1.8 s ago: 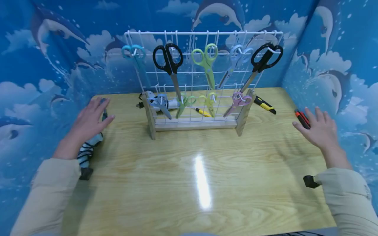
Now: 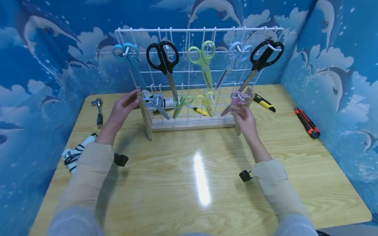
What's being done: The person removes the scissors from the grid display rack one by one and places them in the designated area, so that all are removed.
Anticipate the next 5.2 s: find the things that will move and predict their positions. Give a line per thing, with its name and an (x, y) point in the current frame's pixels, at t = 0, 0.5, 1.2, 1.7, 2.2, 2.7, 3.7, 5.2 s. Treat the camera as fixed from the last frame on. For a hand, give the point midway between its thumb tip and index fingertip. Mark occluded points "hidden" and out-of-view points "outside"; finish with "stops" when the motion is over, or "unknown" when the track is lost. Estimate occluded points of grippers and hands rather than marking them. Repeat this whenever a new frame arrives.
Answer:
small pink scissors: (234, 102) (234, 103) (235, 117) (190, 147) (157, 169) (148, 173) stops
right hand: (235, 108) (233, 106) (233, 121) (189, 150) (156, 169) (147, 174) (146, 174) (166, 124)

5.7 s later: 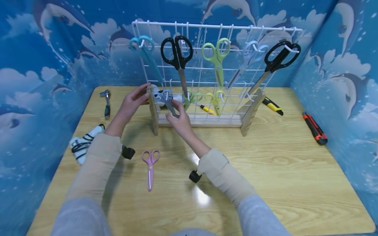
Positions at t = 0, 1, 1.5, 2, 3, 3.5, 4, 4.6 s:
small blue scissors: (168, 103) (163, 105) (166, 123) (170, 146) (169, 160) stops
right hand: (168, 107) (164, 109) (167, 127) (170, 150) (169, 163) (169, 164) (171, 159) (213, 122)

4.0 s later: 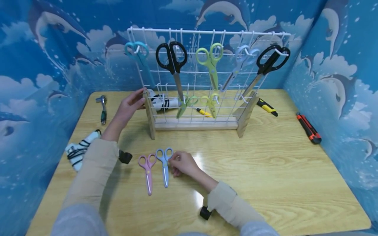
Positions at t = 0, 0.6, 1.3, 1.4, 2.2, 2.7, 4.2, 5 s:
small yellow scissors: (211, 106) (211, 106) (210, 107) (210, 107) (213, 116) (202, 137) (181, 162) (181, 162)
right hand: (169, 162) (209, 124) (212, 108) (211, 109) (215, 119) (203, 141) (182, 165) (214, 133)

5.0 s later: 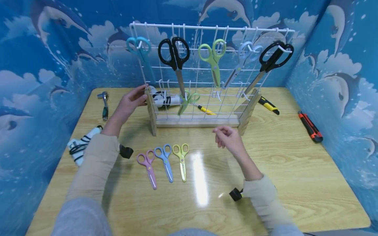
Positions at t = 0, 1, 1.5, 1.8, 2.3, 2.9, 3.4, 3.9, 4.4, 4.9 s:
large black-handled scissors: (263, 70) (263, 71) (269, 73) (278, 75) (267, 97) (215, 144) (205, 157) (202, 159) (199, 161) (199, 161)
right hand: (215, 130) (260, 77) (264, 81) (272, 83) (264, 106) (215, 150) (206, 162) (203, 164) (199, 166) (200, 167)

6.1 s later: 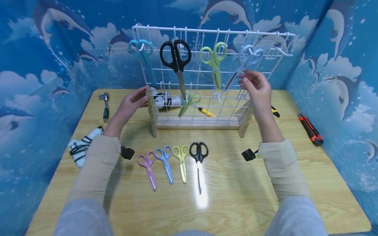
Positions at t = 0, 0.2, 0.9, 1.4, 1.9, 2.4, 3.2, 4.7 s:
light blue scissors: (242, 68) (241, 67) (244, 70) (254, 78) (247, 109) (226, 141) (220, 157) (216, 158)
right hand: (243, 75) (240, 75) (241, 77) (252, 87) (245, 118) (227, 146) (221, 162) (226, 109)

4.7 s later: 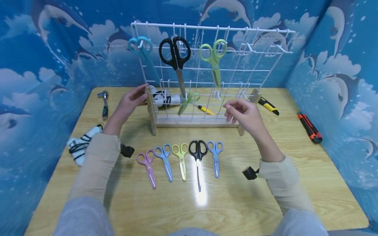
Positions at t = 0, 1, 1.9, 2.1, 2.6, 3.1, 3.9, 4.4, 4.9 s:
light green scissors: (215, 64) (214, 65) (215, 64) (220, 64) (234, 92) (237, 129) (238, 154) (234, 155) (232, 156)
right hand: (225, 107) (218, 70) (215, 71) (220, 71) (234, 99) (237, 132) (238, 154) (235, 156) (234, 157)

